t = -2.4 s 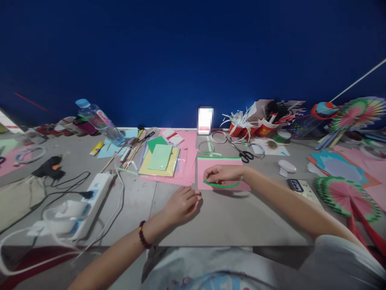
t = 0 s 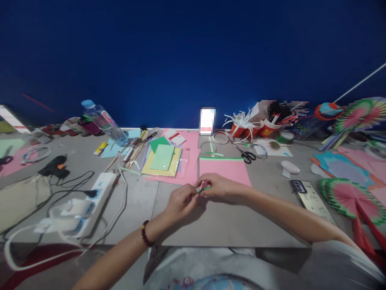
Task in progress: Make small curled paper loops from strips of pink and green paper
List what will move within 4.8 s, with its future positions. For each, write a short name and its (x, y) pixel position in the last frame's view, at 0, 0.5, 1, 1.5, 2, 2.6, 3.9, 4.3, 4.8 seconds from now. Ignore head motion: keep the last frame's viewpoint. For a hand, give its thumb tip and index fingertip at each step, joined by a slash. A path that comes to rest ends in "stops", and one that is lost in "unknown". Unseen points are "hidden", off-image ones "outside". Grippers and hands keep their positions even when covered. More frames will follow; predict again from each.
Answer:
left hand: (196, 196)/(196, 199) (191, 186)/(194, 186) (195, 196)/(199, 194) (195, 196)/(199, 193) (194, 194)/(198, 191) (193, 193)/(197, 190) (197, 199)/(201, 188) stops
right hand: (202, 197)/(196, 190) (202, 185)/(206, 188) stops

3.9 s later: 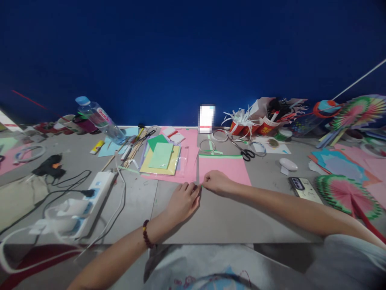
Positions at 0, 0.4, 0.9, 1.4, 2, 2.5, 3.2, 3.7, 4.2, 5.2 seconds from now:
long green paper strip: (202, 186) (202, 186) (202, 186) (208, 186) (216, 186) stops
right hand: (204, 185)/(205, 187) (205, 185)/(206, 187) (204, 185)/(207, 188) (207, 186)/(206, 186) (220, 186)/(221, 185) (227, 185)/(225, 184) stops

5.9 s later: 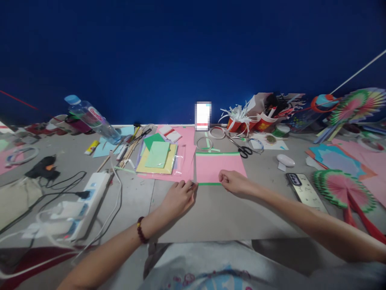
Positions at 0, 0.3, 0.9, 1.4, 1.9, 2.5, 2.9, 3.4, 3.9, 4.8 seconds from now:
left hand: (191, 194)/(196, 184) (191, 194)/(196, 184) (191, 193)/(196, 184) (208, 196)/(212, 183) (213, 205)/(217, 184) (197, 195)/(199, 185) (216, 197)/(219, 187) stops
right hand: (225, 184)/(221, 183) (225, 184)/(222, 183) (225, 183)/(222, 183) (225, 183)/(221, 183) (224, 183)/(220, 182) (224, 183)/(221, 183) (223, 183)/(222, 182) (230, 185)/(229, 182) stops

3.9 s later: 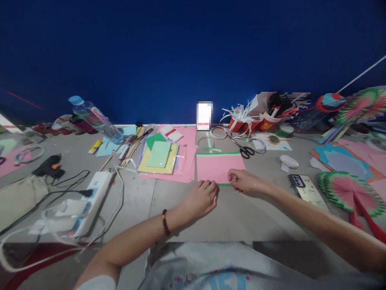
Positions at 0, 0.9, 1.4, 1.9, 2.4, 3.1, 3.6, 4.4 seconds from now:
thin white tape roll: (205, 143) (205, 143) (205, 143) (205, 143) (205, 143) (205, 143) (205, 143) (216, 139)
left hand: (216, 197)/(219, 187) (216, 197)/(219, 187) (216, 198)/(219, 188) (215, 195)/(218, 187) (210, 198)/(211, 188) (205, 180)/(208, 173) (206, 175)/(208, 168) (204, 148)/(205, 151)
right hand: (233, 184)/(231, 181) (234, 185)/(231, 182) (238, 180)/(233, 179) (232, 201)/(224, 184) (239, 200)/(230, 184) (218, 154)/(213, 150) (211, 150)/(209, 150) (214, 143)/(214, 142)

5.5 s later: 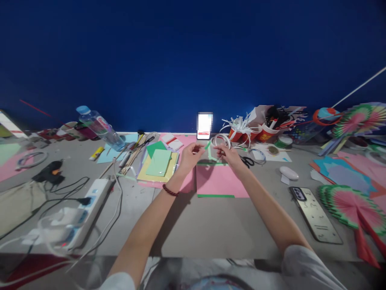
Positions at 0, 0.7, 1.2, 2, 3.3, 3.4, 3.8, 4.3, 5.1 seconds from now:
thin white tape roll: (220, 144) (218, 148) (218, 155) (215, 153) (217, 149) (215, 151) (216, 150) (212, 153) (210, 152)
short light green paper strip: (208, 146) (207, 164) (205, 163) (210, 159) (211, 159) (210, 160) (211, 159) (209, 158) (207, 150)
left hand: (204, 150)/(204, 147) (205, 159)/(206, 156) (203, 157)/(201, 157) (210, 167)/(213, 169) (210, 169)/(214, 170) (211, 168)/(213, 168) (210, 163)/(210, 164) (207, 160)/(207, 162) (209, 164)/(210, 166)
right hand: (219, 142)/(215, 149) (206, 161)/(208, 165) (212, 166)/(208, 162) (214, 163)/(213, 169) (215, 161)/(214, 167) (215, 161)/(213, 166) (218, 154)/(216, 146) (212, 159)/(210, 146) (214, 156)/(212, 153)

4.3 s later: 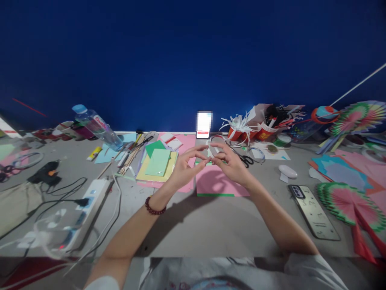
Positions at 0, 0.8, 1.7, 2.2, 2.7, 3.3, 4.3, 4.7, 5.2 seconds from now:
thin white tape roll: (212, 152) (210, 152) (216, 171) (216, 179) (217, 185) stops
short light green paper strip: (209, 158) (207, 150) (206, 156) (205, 159) (207, 160) stops
left hand: (208, 160)/(207, 162) (210, 163)/(210, 166) (198, 150)/(194, 145) (204, 157)/(202, 153) (207, 161)/(204, 154) (207, 163)/(206, 156) stops
right hand: (212, 158)/(209, 146) (214, 156)/(212, 153) (221, 161)/(224, 162) (208, 166)/(213, 167) (208, 167)/(212, 170) (208, 163)/(212, 168) stops

